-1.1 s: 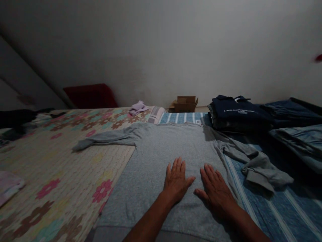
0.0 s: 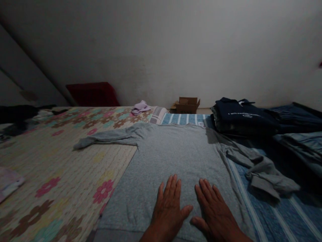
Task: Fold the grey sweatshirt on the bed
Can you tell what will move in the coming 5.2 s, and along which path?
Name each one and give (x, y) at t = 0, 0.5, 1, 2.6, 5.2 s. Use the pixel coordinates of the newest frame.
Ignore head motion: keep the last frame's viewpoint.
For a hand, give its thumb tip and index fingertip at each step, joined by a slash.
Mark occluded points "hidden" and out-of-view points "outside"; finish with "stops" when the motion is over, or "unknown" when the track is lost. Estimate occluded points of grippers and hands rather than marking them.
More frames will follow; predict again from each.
grey sweatshirt: (173, 169) (173, 169) (173, 169) (180, 156) (165, 163)
left hand: (188, 208)/(181, 182) (175, 197)/(166, 178) (166, 197)/(156, 179) (221, 144)/(223, 153) (155, 118)/(156, 115)
right hand: (193, 219)/(195, 189) (192, 219)/(194, 188) (199, 204)/(199, 184) (238, 172)/(234, 163) (191, 217)/(181, 208)

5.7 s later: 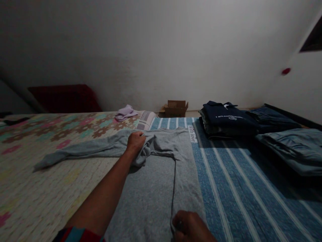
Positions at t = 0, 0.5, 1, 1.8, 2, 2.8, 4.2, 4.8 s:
grey sweatshirt: (156, 176) (155, 185) (154, 194) (154, 193) (154, 192) (155, 191) (154, 187) (153, 182)
left hand: (144, 138)/(146, 139) (160, 149)/(161, 145) (180, 212)/(181, 201) outside/(183, 228) outside/(183, 237) outside/(182, 239) outside/(192, 230) outside/(197, 207)

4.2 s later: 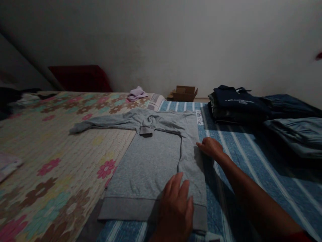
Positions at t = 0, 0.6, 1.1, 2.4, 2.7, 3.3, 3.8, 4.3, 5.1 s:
grey sweatshirt: (160, 157) (159, 154) (159, 154) (159, 154) (159, 154) (159, 154) (159, 154) (159, 154) (160, 150)
left hand: (187, 196)/(190, 181) (206, 194)/(195, 172) (209, 197)/(198, 173) (207, 194)/(201, 174) (206, 193)/(201, 174) (196, 144)/(196, 141) (203, 134)/(195, 127) (200, 133)/(196, 128) (194, 132)/(196, 132)
right hand: (198, 144)/(203, 147) (187, 143)/(187, 138) (181, 145)/(186, 136) (183, 163)/(184, 153) (185, 162)/(184, 154) (174, 197)/(172, 178) unknown

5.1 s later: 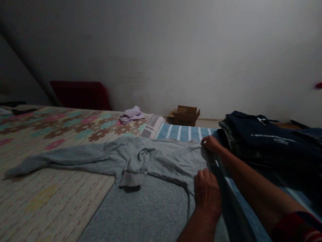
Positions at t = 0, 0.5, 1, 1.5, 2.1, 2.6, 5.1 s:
left hand: (211, 181)/(214, 180) (210, 181)/(213, 178) (209, 181)/(211, 173) (211, 182)/(206, 169) (219, 182)/(207, 169) (220, 182)/(206, 167) unknown

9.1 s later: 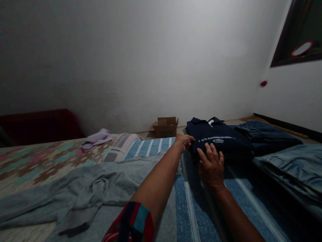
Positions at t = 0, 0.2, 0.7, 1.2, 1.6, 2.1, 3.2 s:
left hand: (194, 141)/(190, 139) (195, 141)/(192, 138) (194, 140)/(192, 139) (193, 141)/(191, 140) (196, 141)/(193, 140) (192, 142)/(190, 141) (190, 147)/(189, 141)

